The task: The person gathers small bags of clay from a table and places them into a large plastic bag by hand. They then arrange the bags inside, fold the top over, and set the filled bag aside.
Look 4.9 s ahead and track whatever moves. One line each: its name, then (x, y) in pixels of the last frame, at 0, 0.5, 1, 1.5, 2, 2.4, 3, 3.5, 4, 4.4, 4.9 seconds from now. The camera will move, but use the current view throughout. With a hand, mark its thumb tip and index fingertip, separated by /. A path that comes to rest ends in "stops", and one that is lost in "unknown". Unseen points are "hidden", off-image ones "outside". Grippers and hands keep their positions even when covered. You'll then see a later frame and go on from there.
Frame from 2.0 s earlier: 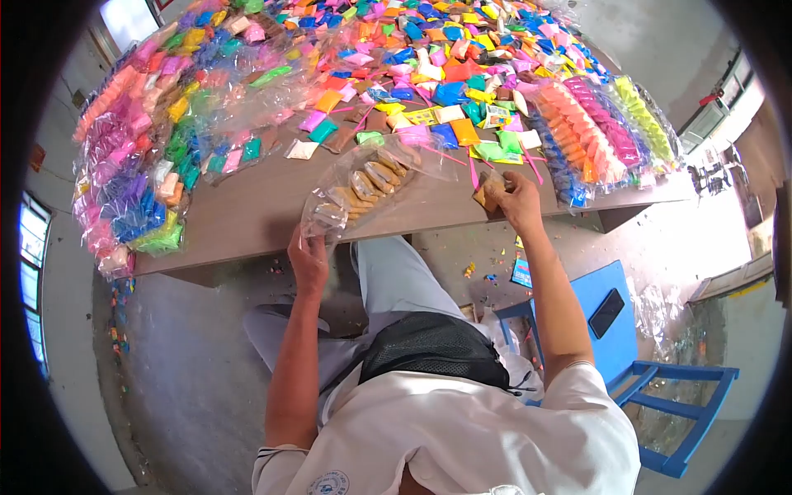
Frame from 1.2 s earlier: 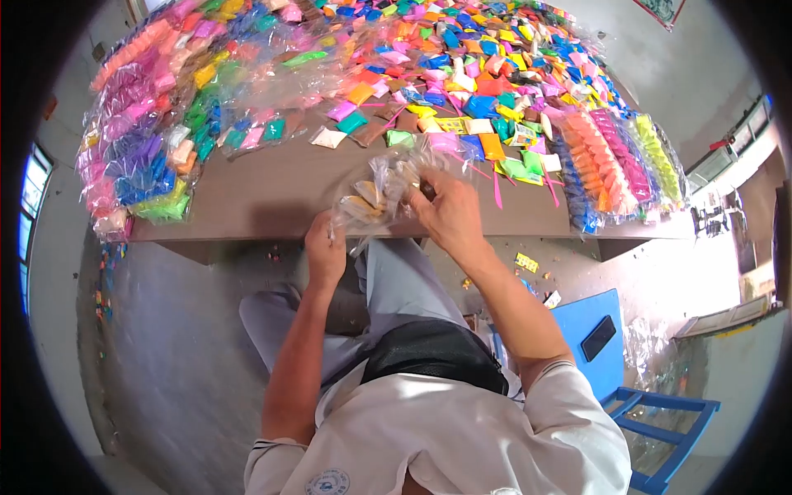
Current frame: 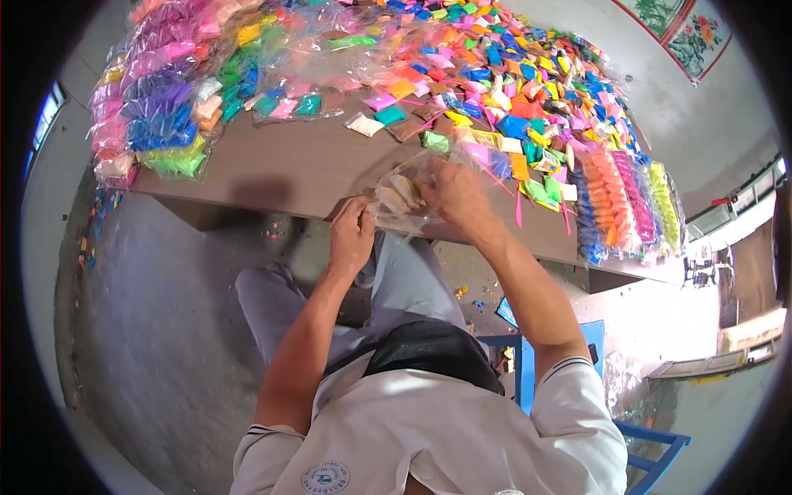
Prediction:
large clear plastic bag of tan clay packets: (406, 192) (408, 192) (428, 184) (421, 182) (398, 184) (420, 191) (419, 197) (418, 197) (412, 190) (422, 188) (424, 191)
left hand: (370, 210)/(370, 199) (368, 210)/(370, 199) (369, 210)/(369, 198) (360, 200)/(361, 213) (330, 203)/(334, 209) (339, 183)/(345, 197) (339, 176)/(340, 182) (344, 179)/(339, 186) (336, 183)/(333, 187) (357, 168)/(352, 166) (408, 176)/(402, 176)
right hand: (429, 185)/(437, 175) (422, 179)/(433, 180) (519, 193)/(516, 187) (484, 200)/(493, 156) (461, 186)/(460, 160) (480, 197)/(483, 197) (473, 192)/(476, 191) (498, 175)/(512, 166) (407, 220)/(413, 171) (406, 223)/(412, 178) (426, 215)/(433, 165)

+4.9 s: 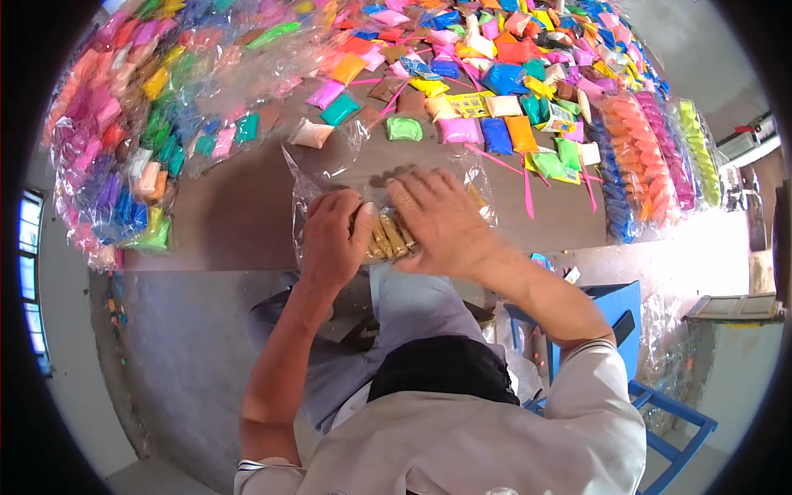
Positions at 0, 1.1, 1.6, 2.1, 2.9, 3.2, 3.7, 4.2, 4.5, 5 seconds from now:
large clear plastic bag of tan clay packets: (390, 223) (394, 225) (395, 222) (397, 226) (392, 235) (393, 239) (387, 234) (380, 232) (387, 228) (393, 239)
left hand: (365, 208)/(360, 206) (376, 207)/(361, 211) (375, 209)/(363, 214) (373, 213)/(363, 216) (369, 219)/(361, 223) (368, 237)/(363, 234) (360, 227)/(355, 219) (342, 239)/(338, 228) (333, 196)/(325, 185) (352, 162)/(332, 151)
right hand: (399, 254)/(393, 187) (419, 250)/(404, 190) (377, 141)/(376, 122) (380, 130)/(375, 128) (423, 241)/(422, 237) (426, 247)/(424, 245) (419, 257)/(420, 252) (410, 249)/(414, 243) (411, 251)/(417, 245) (421, 248)/(418, 243)

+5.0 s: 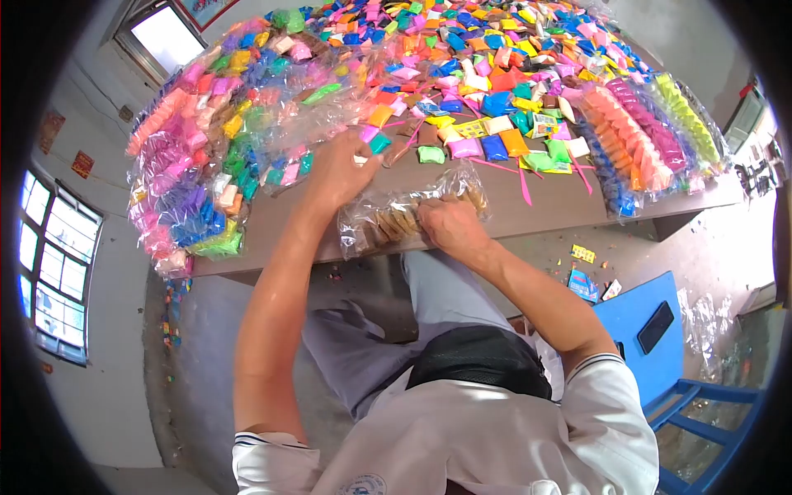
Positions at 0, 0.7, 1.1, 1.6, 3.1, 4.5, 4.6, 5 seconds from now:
large clear plastic bag of tan clay packets: (408, 214) (409, 215) (400, 217) (403, 215) (427, 211) (413, 219) stops
left hand: (376, 161)/(364, 157) (355, 238)/(350, 238) (346, 247)/(341, 243) (385, 218)/(379, 215) (374, 236)/(368, 239) (384, 253)/(371, 245) (384, 256)/(371, 246) (378, 254)/(370, 245)
right hand: (432, 224)/(430, 220) (427, 223)/(431, 220) (423, 222)/(427, 221) (425, 226)/(428, 222) (482, 189)/(486, 188) (460, 228)/(448, 189) stops

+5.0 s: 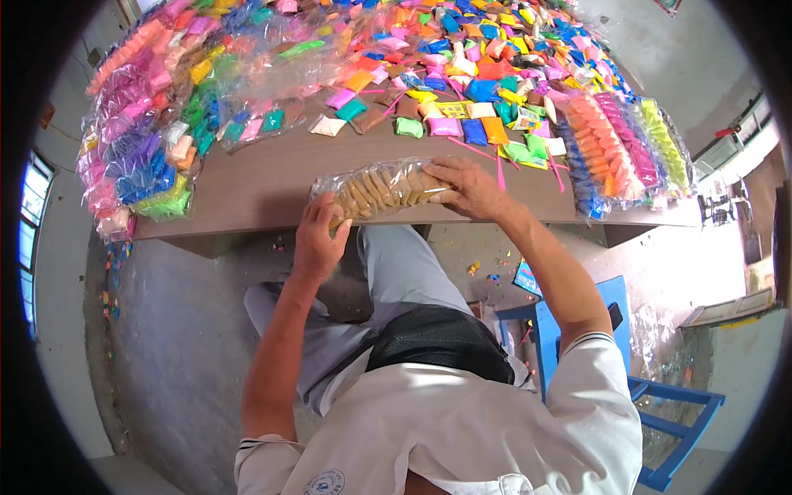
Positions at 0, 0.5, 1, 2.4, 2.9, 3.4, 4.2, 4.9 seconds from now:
large clear plastic bag of tan clay packets: (384, 189) (382, 186) (399, 178) (391, 173) (390, 173) (379, 182) (412, 179) (459, 148)
left hand: (345, 225)/(338, 214) (331, 205)/(327, 198) (341, 153)/(334, 163) (323, 169)/(324, 177) (311, 164)/(318, 172) (292, 164)/(312, 176) (289, 252)/(301, 251) (322, 295)/(326, 296)
right hand: (436, 201)/(427, 168) (431, 192)/(426, 172) (432, 147)/(427, 164) (441, 155)/(450, 135) (450, 150)/(453, 127) (402, 202)/(379, 136) (403, 204)/(398, 160) (452, 160)/(457, 139)

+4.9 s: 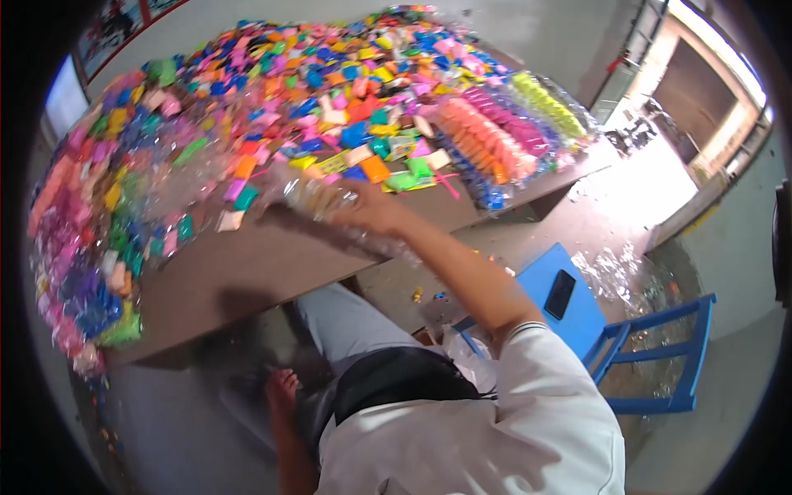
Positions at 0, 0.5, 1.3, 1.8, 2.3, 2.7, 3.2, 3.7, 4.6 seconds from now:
large clear plastic bag of tan clay packets: (334, 207) (463, 78) (521, 98) (535, 110) stops
left hand: (283, 373)/(287, 373) (285, 373)/(288, 377) (295, 359)/(302, 364) (310, 369)/(310, 368) (314, 365)/(313, 367) (286, 357)/(296, 362) (396, 296)/(423, 321) (409, 317)/(421, 344) (425, 320)/(433, 343)
right hand: (332, 219)/(334, 197) (468, 89)/(457, 82) (516, 101)/(529, 91) (616, 131)/(610, 130) (503, 154)/(495, 152) (310, 323)/(314, 322) (221, 463)/(212, 443) outside outside

